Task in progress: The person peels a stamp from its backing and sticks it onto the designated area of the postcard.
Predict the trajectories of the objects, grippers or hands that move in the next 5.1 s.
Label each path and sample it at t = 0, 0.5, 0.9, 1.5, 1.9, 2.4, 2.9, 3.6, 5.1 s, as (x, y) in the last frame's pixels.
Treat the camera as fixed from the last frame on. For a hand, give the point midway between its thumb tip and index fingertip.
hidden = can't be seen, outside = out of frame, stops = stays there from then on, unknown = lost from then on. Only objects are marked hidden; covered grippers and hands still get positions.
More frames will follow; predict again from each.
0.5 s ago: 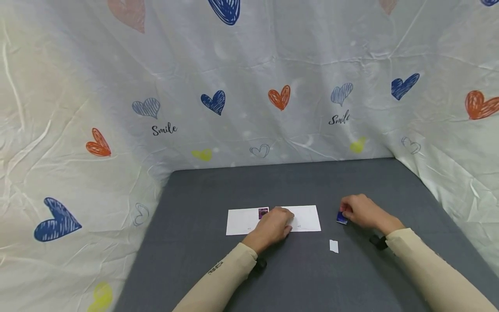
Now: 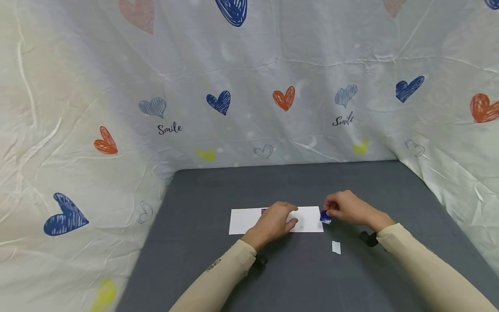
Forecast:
blue postage stamp: (325, 218) (307, 220) (300, 224) (297, 222) stops
right hand: (309, 210) (293, 212) (285, 216) (283, 219) stops

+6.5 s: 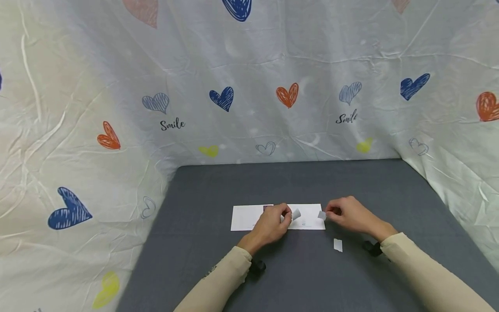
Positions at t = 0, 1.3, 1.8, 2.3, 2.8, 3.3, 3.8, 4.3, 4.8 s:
white stamp backing paper: (322, 215) (349, 237) stops
left hand: (275, 213) (275, 214) (275, 214) (277, 214) (278, 215) (280, 215) (280, 215) (279, 213) (284, 208)
right hand: (310, 213) (339, 237) (328, 229) (312, 225) (299, 223) (288, 220) (290, 221) (290, 220) (293, 210)

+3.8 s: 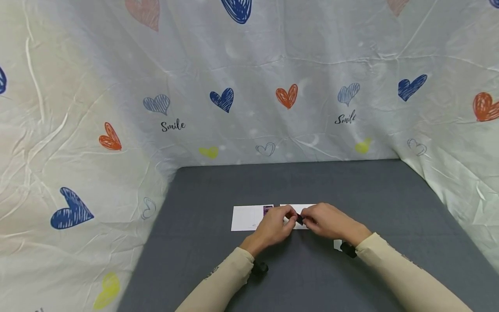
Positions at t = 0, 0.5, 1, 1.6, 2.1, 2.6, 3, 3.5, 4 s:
blue postage stamp: (300, 219) (301, 221) (304, 214) (313, 202) (317, 206) (316, 210) stops
left hand: (280, 215) (279, 213) (284, 208) (293, 197) (296, 200) (295, 204) stops
right hand: (290, 220) (290, 220) (293, 210) (300, 197) (304, 200) (304, 205) stops

